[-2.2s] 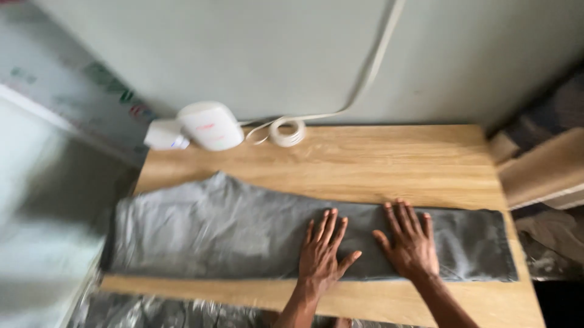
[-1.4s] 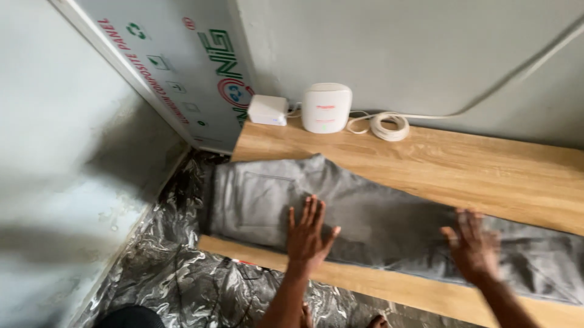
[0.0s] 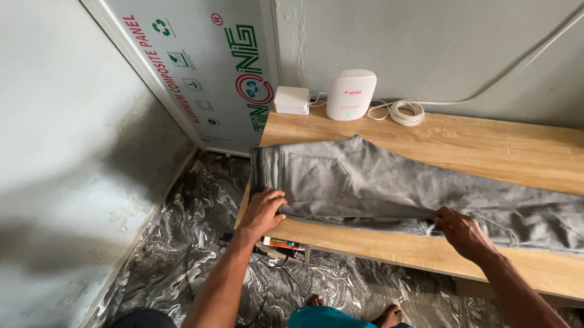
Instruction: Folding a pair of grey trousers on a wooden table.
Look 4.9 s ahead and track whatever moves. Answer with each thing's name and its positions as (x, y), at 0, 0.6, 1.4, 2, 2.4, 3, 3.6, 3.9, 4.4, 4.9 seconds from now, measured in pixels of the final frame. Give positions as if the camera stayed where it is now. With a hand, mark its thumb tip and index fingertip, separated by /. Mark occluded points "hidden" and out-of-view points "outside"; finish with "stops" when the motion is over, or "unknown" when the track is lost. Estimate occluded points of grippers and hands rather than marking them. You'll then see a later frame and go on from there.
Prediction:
grey trousers: (424, 193) (429, 204) (423, 197) (420, 203) (417, 209) stops
left hand: (282, 216)/(283, 203) (280, 210)/(282, 203) (276, 216)/(281, 210) (298, 210)/(278, 195) (302, 190)/(286, 175) (308, 180)/(289, 155) (305, 182)/(287, 156) (305, 182)/(287, 157) (299, 162)/(278, 145) (298, 165)/(278, 142)
right hand: (437, 221)/(437, 218) (443, 233)/(438, 229) (441, 238)/(438, 217) (364, 221)/(371, 195) (359, 229)/(368, 199) (359, 208)/(365, 187) (310, 170)/(311, 146) (336, 165)/(345, 140) (334, 167)/(343, 142) (356, 183)/(360, 158)

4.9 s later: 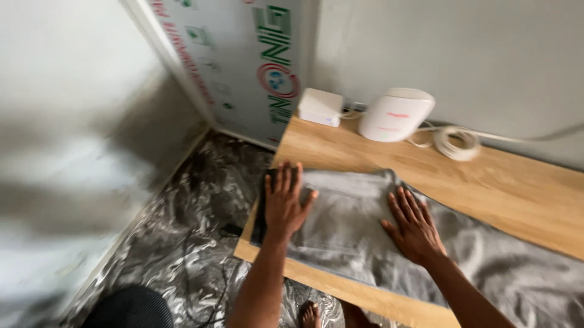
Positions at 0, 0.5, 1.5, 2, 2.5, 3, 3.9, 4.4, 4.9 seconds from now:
grey trousers: (452, 262) (452, 262) (452, 262) (452, 262) (452, 262) (452, 262) (461, 276) (462, 275) (470, 278)
left hand: (319, 194)/(299, 163) (369, 238)/(350, 201) (420, 267)/(411, 239) (445, 276)/(455, 250) (438, 267)/(447, 243) (512, 297)/(513, 273) outside outside outside
right hand: (384, 224)/(392, 195) (390, 258)/(408, 233) (489, 319)/(516, 302) (453, 277)/(467, 250) (581, 309)/outside outside outside outside outside

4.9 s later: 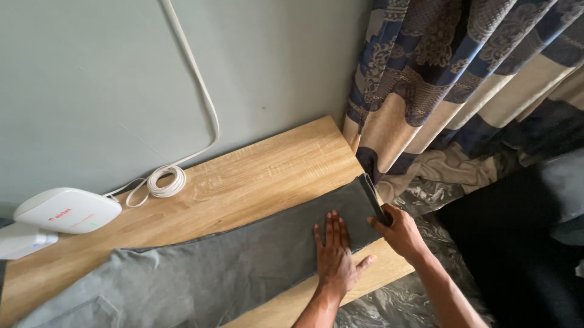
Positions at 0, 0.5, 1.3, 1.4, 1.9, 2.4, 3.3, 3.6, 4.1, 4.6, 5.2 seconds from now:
grey trousers: (219, 276) (211, 285) (195, 286) (196, 288) (194, 291) (192, 291) (190, 291) (194, 295) (192, 296) (190, 300) (183, 297)
left hand: (376, 255)/(340, 218) (315, 229)/(328, 216) (306, 236)/(298, 243) (308, 237)/(299, 245) (301, 241)/(284, 237) (292, 238)/(280, 242) (322, 255)/(296, 226) (330, 250)/(302, 227) (322, 251)/(304, 231) stops
right hand: (370, 220)/(382, 222) (340, 244)/(349, 231) (321, 263)/(321, 240) (324, 246)/(325, 224) (302, 257)/(302, 224) (301, 256)/(303, 223) (304, 255)/(301, 223) (308, 257)/(306, 224) (323, 235)/(322, 211) (315, 246)/(315, 210) (338, 247)/(346, 224)

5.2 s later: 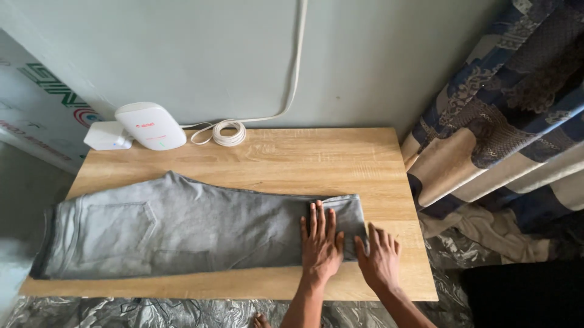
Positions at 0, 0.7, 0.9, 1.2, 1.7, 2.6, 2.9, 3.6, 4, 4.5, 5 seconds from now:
grey trousers: (205, 228) (204, 231) (207, 232) (212, 228) (214, 228) (220, 227) (222, 225) (216, 231) (213, 228) (190, 230) (183, 230)
left hand: (342, 233)/(330, 208) (343, 236)/(330, 212) (343, 252)/(332, 217) (343, 258)/(335, 218) (343, 258)/(334, 217) (344, 255)/(333, 218) (345, 256)/(335, 218) (340, 241)/(329, 215) (314, 225)/(305, 204) (291, 235)/(289, 216) (301, 235)/(309, 219)
right hand: (356, 238)/(370, 221) (347, 247)/(357, 257) (352, 248)/(356, 259) (346, 258)/(356, 258) (348, 232)/(357, 249) (348, 201)/(356, 210) (348, 214)/(359, 218) (345, 247)/(360, 247) (351, 244)/(364, 239) (335, 241)/(355, 233) (299, 250)/(323, 233)

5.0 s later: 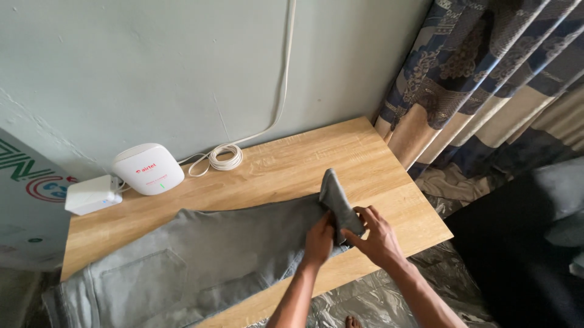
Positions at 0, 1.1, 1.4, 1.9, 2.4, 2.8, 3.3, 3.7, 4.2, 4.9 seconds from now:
grey trousers: (219, 260) (210, 261) (208, 262) (212, 261) (209, 262) (208, 262) (207, 262) (205, 260) (208, 267) (214, 259)
left hand: (329, 226)/(330, 211) (294, 222)/(288, 227) (294, 224)/(279, 232) (307, 230)/(275, 223) (304, 239)/(274, 226) (305, 240)/(272, 221) (310, 239)/(289, 197) (313, 222)/(291, 203) (318, 225)/(290, 203) (300, 222)/(281, 205)
right hand: (343, 232)/(356, 211) (296, 268)/(294, 241) (312, 248)/(313, 233) (339, 254)/(340, 222) (341, 248)/(338, 223) (340, 248)/(339, 222) (306, 221)/(304, 199) (302, 227)/(300, 203) (299, 229)/(300, 202) (310, 232)/(308, 205)

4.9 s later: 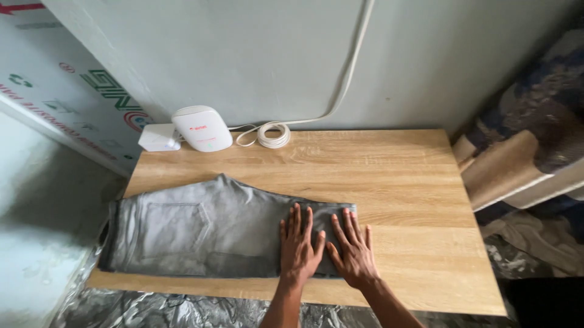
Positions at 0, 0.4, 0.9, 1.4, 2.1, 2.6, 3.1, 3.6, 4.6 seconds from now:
grey trousers: (233, 231) (235, 229) (224, 236) stops
left hand: (320, 231)/(307, 207) (321, 240)/(307, 212) (328, 241)/(306, 211) (272, 258)/(269, 228) (278, 262)/(267, 229) (282, 261)/(270, 229) (300, 270)/(300, 257) (296, 266)/(298, 256) (292, 269)/(297, 258)
right hand: (328, 245)/(336, 216) (327, 247)/(338, 215) (328, 247)/(334, 218) (292, 253)/(304, 226) (279, 272)/(289, 237) (323, 254)/(329, 239) (351, 265)/(368, 262) (338, 267)/(350, 257) (313, 264)/(324, 258)

